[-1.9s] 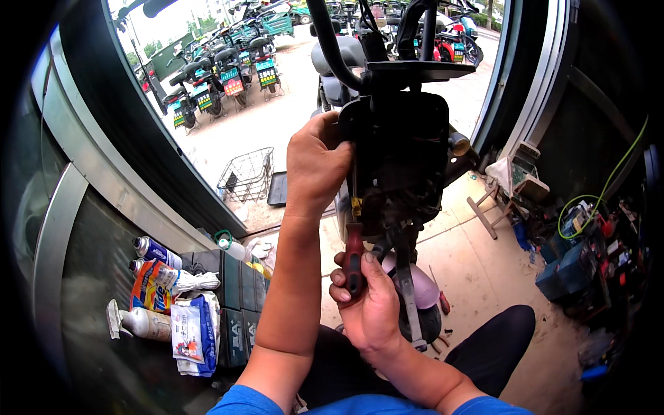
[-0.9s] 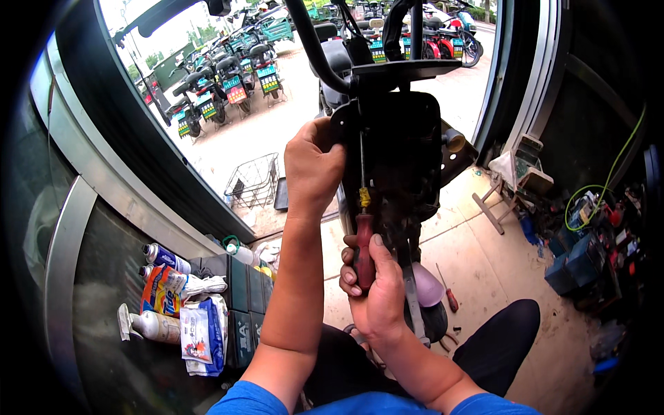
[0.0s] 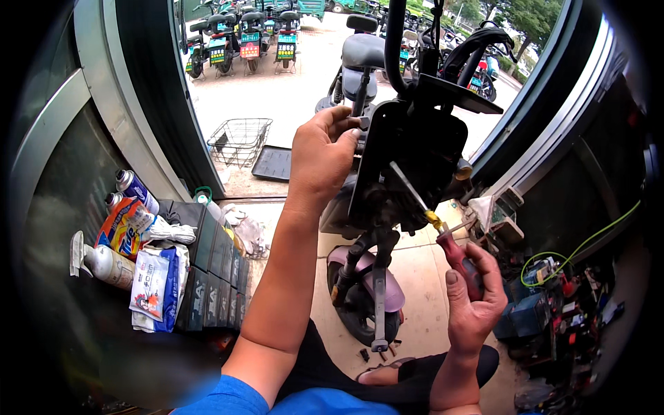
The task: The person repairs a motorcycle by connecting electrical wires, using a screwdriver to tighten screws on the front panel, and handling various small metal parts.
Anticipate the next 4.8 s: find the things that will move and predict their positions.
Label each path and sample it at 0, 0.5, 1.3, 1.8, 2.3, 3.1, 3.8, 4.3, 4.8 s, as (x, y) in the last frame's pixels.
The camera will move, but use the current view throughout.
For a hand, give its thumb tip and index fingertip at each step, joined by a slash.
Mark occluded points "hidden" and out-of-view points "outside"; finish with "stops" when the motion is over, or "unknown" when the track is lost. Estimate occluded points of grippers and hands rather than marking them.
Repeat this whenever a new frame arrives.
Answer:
red-handled screwdriver with yellow tape: (443, 234) (414, 172) (404, 164) (480, 178) (434, 205) (373, 235) (376, 225) (373, 218) (371, 217)
left hand: (356, 130)/(351, 109) (352, 126)/(347, 107) (348, 128)/(344, 111) (375, 151)/(379, 133) (333, 111)/(354, 112) (338, 124)/(358, 134) (362, 129)/(358, 111) (370, 139)/(370, 111) (372, 141)/(367, 112)
right hand: (450, 271)/(471, 247) (434, 187)/(456, 170) (429, 172)/(442, 158) (529, 211)/(572, 186) (475, 236)/(480, 227) (372, 279)/(388, 255) (370, 260)/(374, 237) (370, 250)/(368, 228) (366, 251)/(367, 229)

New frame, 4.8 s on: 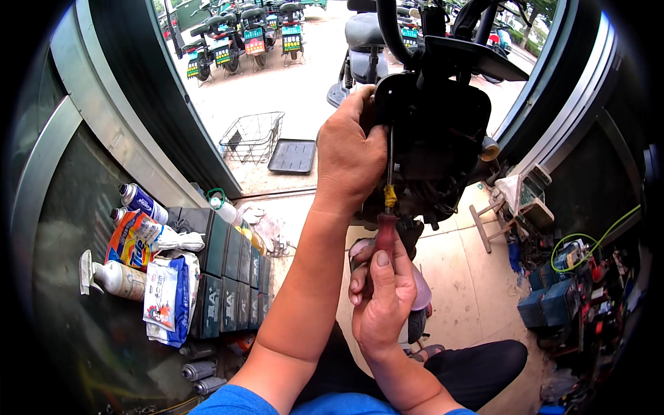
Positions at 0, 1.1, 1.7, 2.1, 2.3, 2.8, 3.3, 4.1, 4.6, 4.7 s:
red-handled screwdriver with yellow tape: (388, 214) (380, 209) (364, 206) (366, 205) (365, 203) (363, 203) (366, 202) stops
right hand: (383, 254)/(385, 227) (374, 248)/(369, 229) (364, 230)/(346, 225) (359, 225)/(350, 220) (359, 218)/(350, 219) (372, 220)/(354, 217) (377, 217)/(360, 216) (384, 211)/(365, 217) stops

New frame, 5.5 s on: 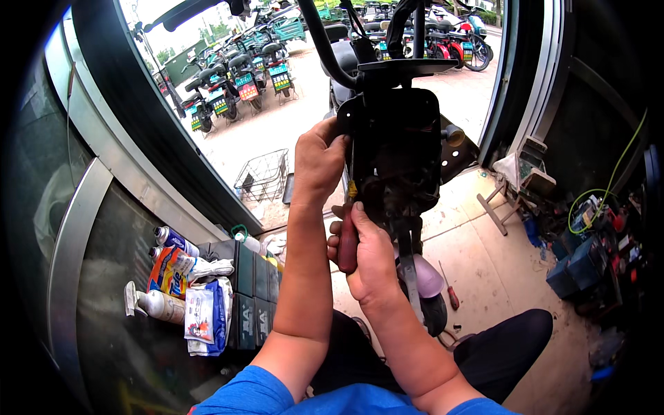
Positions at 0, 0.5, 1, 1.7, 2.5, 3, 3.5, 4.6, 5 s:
red-handled screwdriver with yellow tape: (351, 203) (351, 202) (349, 200) (354, 202) (360, 202) (360, 201) (363, 197) (372, 198) (370, 200)
right hand: (358, 203)/(339, 212) (355, 199)/(337, 208) (365, 198)/(346, 210) (365, 198)/(341, 208) (370, 201)/(357, 208) (373, 200)/(349, 211) (375, 199)/(355, 208) (387, 195)/(362, 201) (382, 198)/(360, 206)

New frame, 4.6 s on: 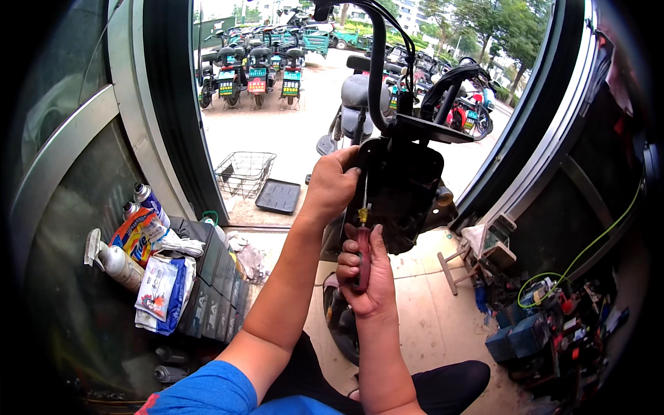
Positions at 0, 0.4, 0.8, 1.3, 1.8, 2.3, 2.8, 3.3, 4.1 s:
right hand: (377, 229)/(353, 228) (371, 230)/(348, 232) (371, 229)/(353, 232) (372, 228)/(348, 236) (376, 229)/(351, 231) (365, 231)/(346, 236) (364, 230)/(346, 238) (363, 234)/(353, 237) (386, 232)/(369, 227)

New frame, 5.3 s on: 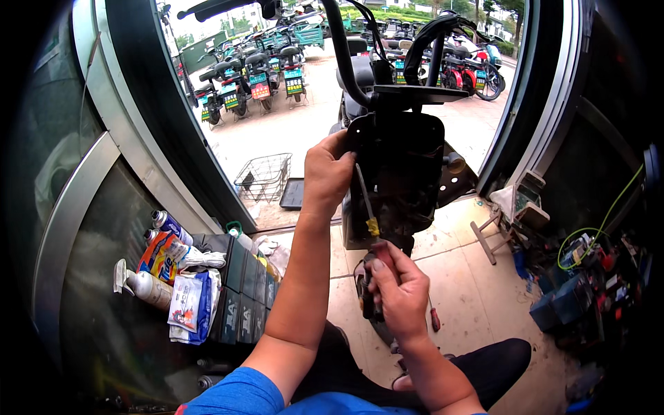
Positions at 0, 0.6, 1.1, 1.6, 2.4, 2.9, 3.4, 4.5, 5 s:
red-handled screwdriver with yellow tape: (377, 241) (483, 252) (487, 259) (480, 253) (479, 241) (484, 244) (491, 243) (510, 259) (529, 260)
left hand: (354, 152)/(356, 131) (335, 148)/(334, 144) (342, 154)/(353, 140) (348, 148)/(352, 141) (355, 146)/(361, 140) (351, 137)/(358, 141) (351, 133)/(351, 150) (336, 147)/(343, 138) (343, 144)/(347, 142)
right hand: (376, 262)/(376, 244) (480, 272)/(482, 257) (486, 276)/(488, 262) (482, 269)/(483, 255) (496, 258)/(496, 247) (497, 261)/(498, 252) (497, 262)/(497, 252) (504, 270)/(502, 264) (518, 266)/(512, 261)

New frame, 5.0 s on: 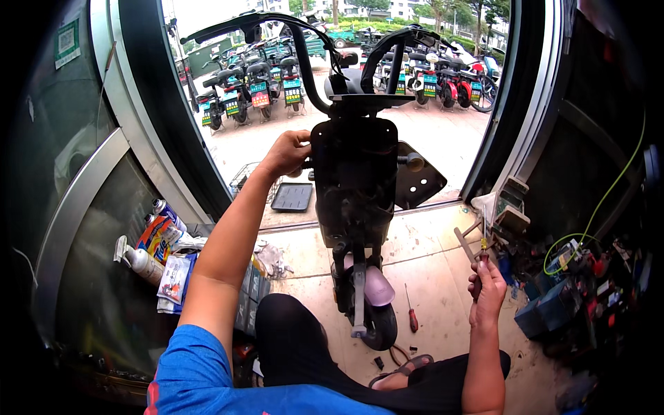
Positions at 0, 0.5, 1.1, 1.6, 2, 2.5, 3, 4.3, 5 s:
red-handled screwdriver with yellow tape: (483, 252) (476, 255) (476, 255) (478, 255) (435, 318) (428, 334) (416, 328) stops
black electrical wire: hidden hidden hidden hidden hidden hidden hidden (378, 192) (365, 209)
left hand: (317, 148)/(322, 146) (320, 141)/(325, 147) (323, 146)/(327, 148) (301, 141)/(301, 136) (315, 181)/(316, 176) (348, 209)/(343, 195) (367, 217)/(359, 202) (337, 181)/(342, 157) (339, 179)/(348, 154)
right hand: (483, 263)/(479, 260) (479, 265)/(476, 263) (479, 266)/(476, 264) (475, 268)/(474, 268) (428, 322)/(431, 322) (431, 334)/(436, 337) (466, 209)/(466, 205) (380, 191)/(381, 183) (364, 208)/(365, 202)

